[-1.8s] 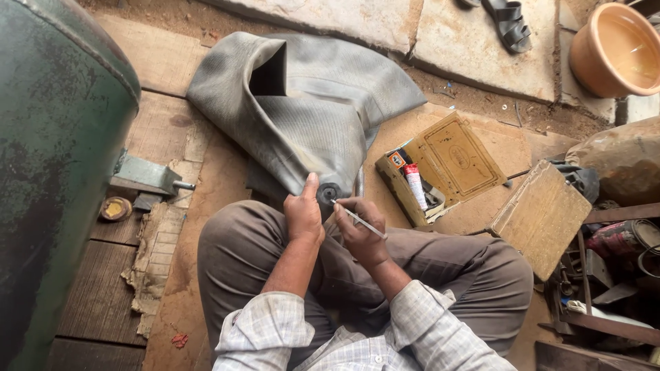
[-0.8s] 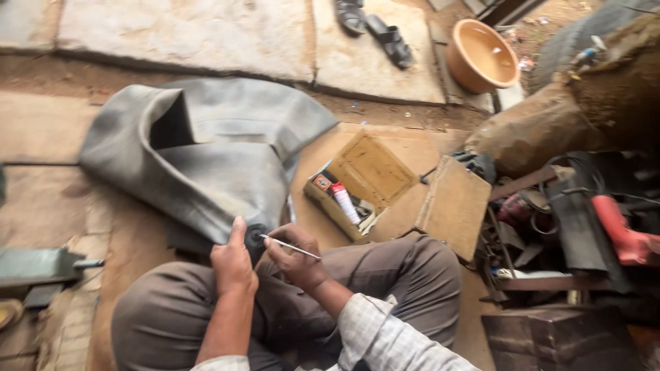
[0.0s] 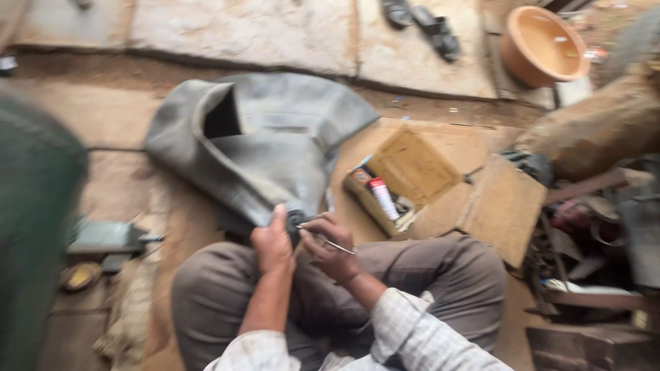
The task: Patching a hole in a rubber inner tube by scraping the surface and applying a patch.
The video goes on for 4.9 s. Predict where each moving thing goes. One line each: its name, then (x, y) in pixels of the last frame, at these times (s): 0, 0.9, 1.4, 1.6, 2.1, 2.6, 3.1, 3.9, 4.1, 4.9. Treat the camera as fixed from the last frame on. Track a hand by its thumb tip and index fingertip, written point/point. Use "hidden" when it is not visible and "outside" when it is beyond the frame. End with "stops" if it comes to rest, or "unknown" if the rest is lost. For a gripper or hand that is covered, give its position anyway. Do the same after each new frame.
thin metal scraping tool: (329, 242) (326, 234) (329, 229) (330, 231) (329, 234) (330, 229) stops
right hand: (301, 236)/(303, 231) (302, 227)/(302, 222) (304, 225)/(305, 221) (301, 228)/(301, 224) (301, 229)/(301, 226) (304, 224)/(304, 220) stops

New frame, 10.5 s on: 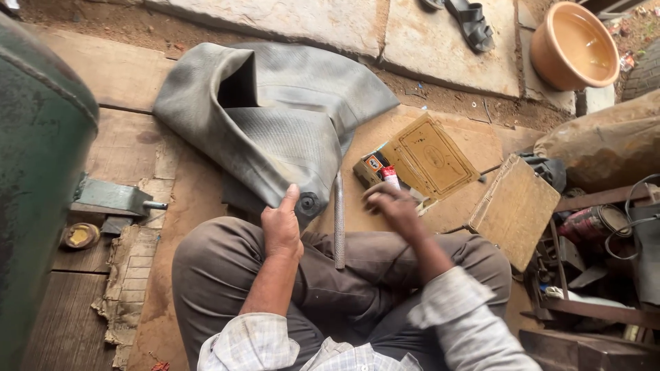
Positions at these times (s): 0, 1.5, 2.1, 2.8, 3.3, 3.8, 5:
red and white glue tube: (392, 180) (402, 185) (433, 161) (436, 169) (430, 171) (443, 165) (426, 179)
left hand: (293, 186)/(297, 186) (295, 187)/(292, 188) (294, 185)/(294, 185) (292, 185)/(292, 182) (291, 185)/(286, 183) (410, 204)/(412, 182) (389, 219)/(381, 193)
right hand: (374, 197)/(366, 197) (398, 203)/(405, 201) (429, 158)/(431, 164) (434, 152)/(436, 166) (426, 158)/(429, 168) (431, 151)/(435, 161) (434, 151)/(426, 168)

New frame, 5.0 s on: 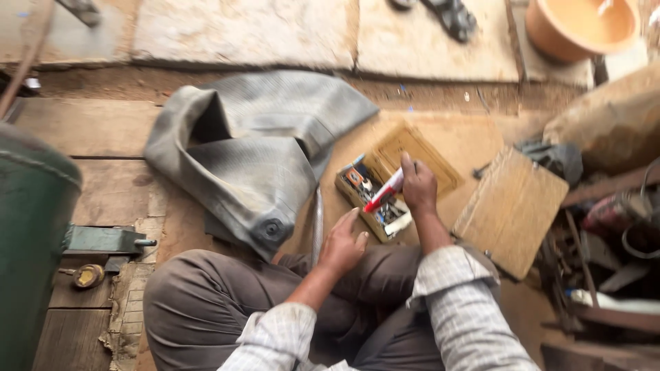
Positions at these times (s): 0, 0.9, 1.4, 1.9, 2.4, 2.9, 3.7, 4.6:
red and white glue tube: (386, 191) (318, 242) (313, 238) (314, 237) (324, 239) (339, 236) (313, 225) (328, 234)
left hand: (365, 233)/(355, 206) (316, 226)/(330, 239) (309, 222)/(315, 239) (311, 224)/(317, 237) (317, 222)/(318, 236) (324, 241)/(322, 218) (332, 229)/(327, 230) (337, 240)/(339, 227)
right hand: (405, 155)/(403, 173) (308, 234)/(310, 222) (305, 234)/(309, 228) (316, 242)/(313, 228) (350, 233)/(344, 223) (327, 245)/(333, 229) (391, 200)/(396, 198) (376, 215)/(360, 205)

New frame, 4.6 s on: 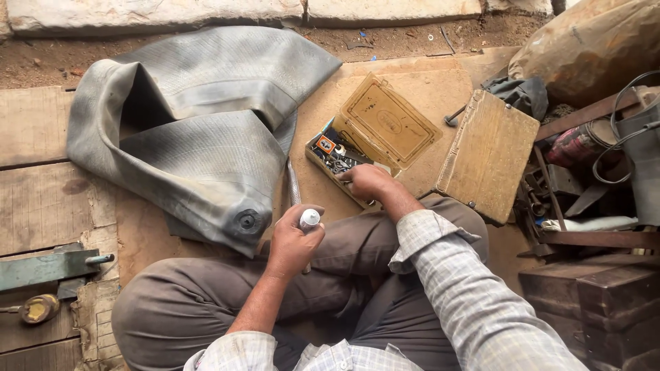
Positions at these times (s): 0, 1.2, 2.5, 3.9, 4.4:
red and white glue tube: (308, 221) (320, 208) (321, 215) stops
left hand: (320, 225)/(319, 211) (338, 212)/(346, 186) (335, 219)/(345, 191) stops
right hand: (354, 187)/(335, 179) (373, 145)/(366, 141) (359, 163)/(367, 154) (389, 151)/(383, 148) (372, 166)/(366, 157)

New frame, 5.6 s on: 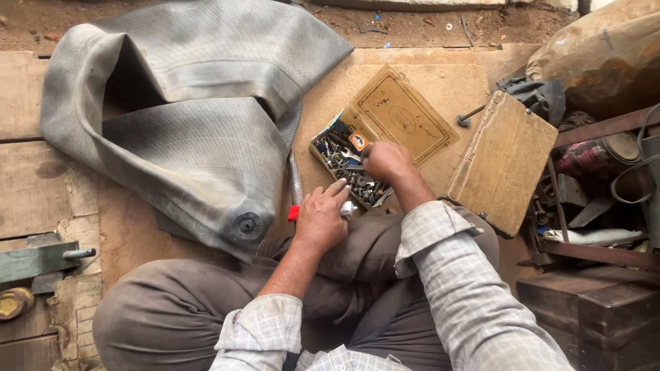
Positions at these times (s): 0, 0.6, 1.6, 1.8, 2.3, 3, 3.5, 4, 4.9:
small orange matchbox: (358, 141) hidden (333, 140) (333, 140) (333, 140) (333, 140) (333, 140) (330, 140) hidden
right hand: (370, 161)/(361, 161) (373, 168)/(357, 162) (401, 146)/(391, 139) (397, 168)/(390, 168) (383, 161)/(375, 159) (358, 147)/(351, 139) (374, 168)/(357, 165) (350, 160)/(340, 133) (472, 111)/(431, 107)

